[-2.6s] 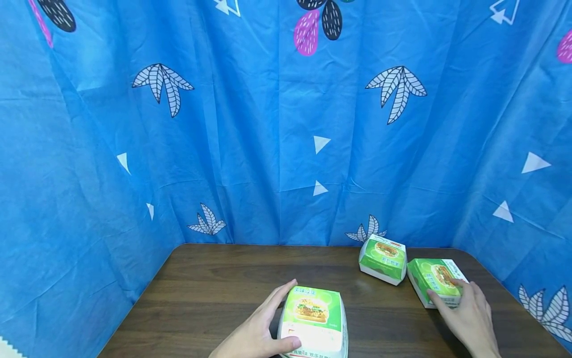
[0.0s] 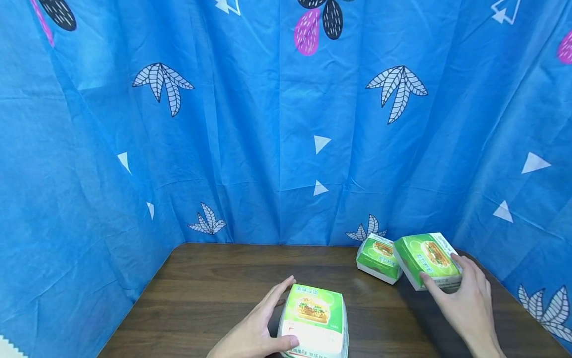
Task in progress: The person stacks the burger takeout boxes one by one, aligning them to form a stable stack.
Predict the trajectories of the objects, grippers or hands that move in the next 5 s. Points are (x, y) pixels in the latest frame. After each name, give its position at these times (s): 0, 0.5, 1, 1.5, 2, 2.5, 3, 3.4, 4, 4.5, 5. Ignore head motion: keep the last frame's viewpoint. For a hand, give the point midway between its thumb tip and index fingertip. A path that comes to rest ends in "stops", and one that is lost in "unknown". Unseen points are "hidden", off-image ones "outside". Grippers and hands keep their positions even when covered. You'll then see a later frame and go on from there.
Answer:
green and white burger box: (428, 261) (425, 259) (422, 258) (419, 258) (413, 257) (407, 256) (400, 255) (392, 257) (379, 262) (367, 267) (358, 274)
right hand: (444, 267) (441, 265) (438, 265) (434, 264) (427, 263) (422, 263) (415, 264) (408, 266) (397, 271) (388, 278) (378, 285)

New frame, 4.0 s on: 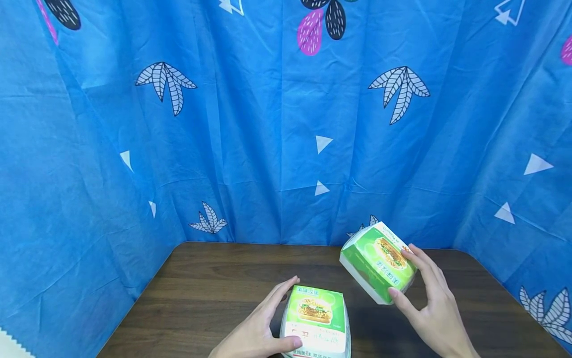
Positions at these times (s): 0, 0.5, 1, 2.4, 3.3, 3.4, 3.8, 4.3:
green and white burger box: (380, 263) (369, 268) (360, 274) (331, 297) (321, 302) stops
right hand: (398, 271) (389, 278) (379, 285) (352, 306) (342, 311) (341, 310) stops

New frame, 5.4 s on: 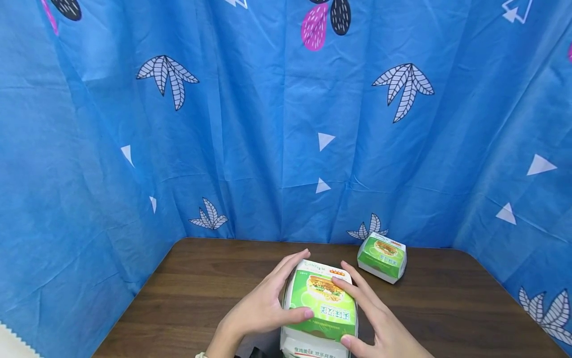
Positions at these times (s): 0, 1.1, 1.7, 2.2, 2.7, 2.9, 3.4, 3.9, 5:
right hand: (338, 306) (362, 271) (380, 258) (389, 255) (392, 255) (393, 257) (392, 263) (394, 269) (390, 274)

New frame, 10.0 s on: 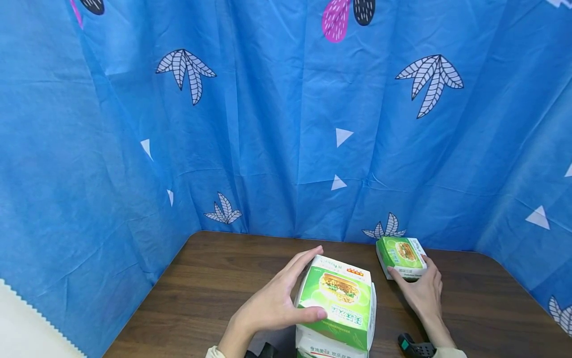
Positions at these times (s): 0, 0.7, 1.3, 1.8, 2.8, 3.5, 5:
green and white burger box: (402, 258) (402, 258) (402, 257) (401, 257) (400, 253) (400, 245) (399, 227)
right hand: (414, 266) (414, 266) (414, 264) (414, 264) (412, 260) (411, 252) (413, 236)

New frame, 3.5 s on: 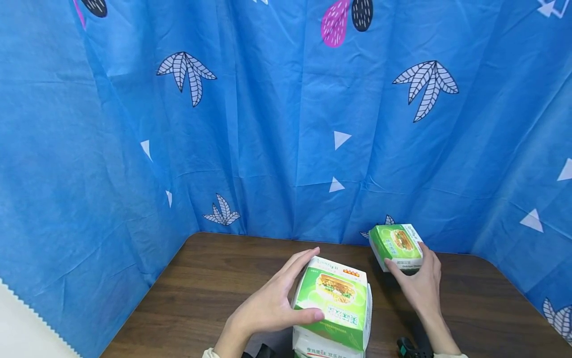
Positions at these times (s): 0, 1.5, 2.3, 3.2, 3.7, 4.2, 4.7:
green and white burger box: (397, 247) (395, 228) (395, 224) (390, 224) (384, 228) (367, 239) (354, 251)
right hand: (408, 253) (410, 237) (412, 234) (415, 235) (411, 239) (393, 247) (380, 259)

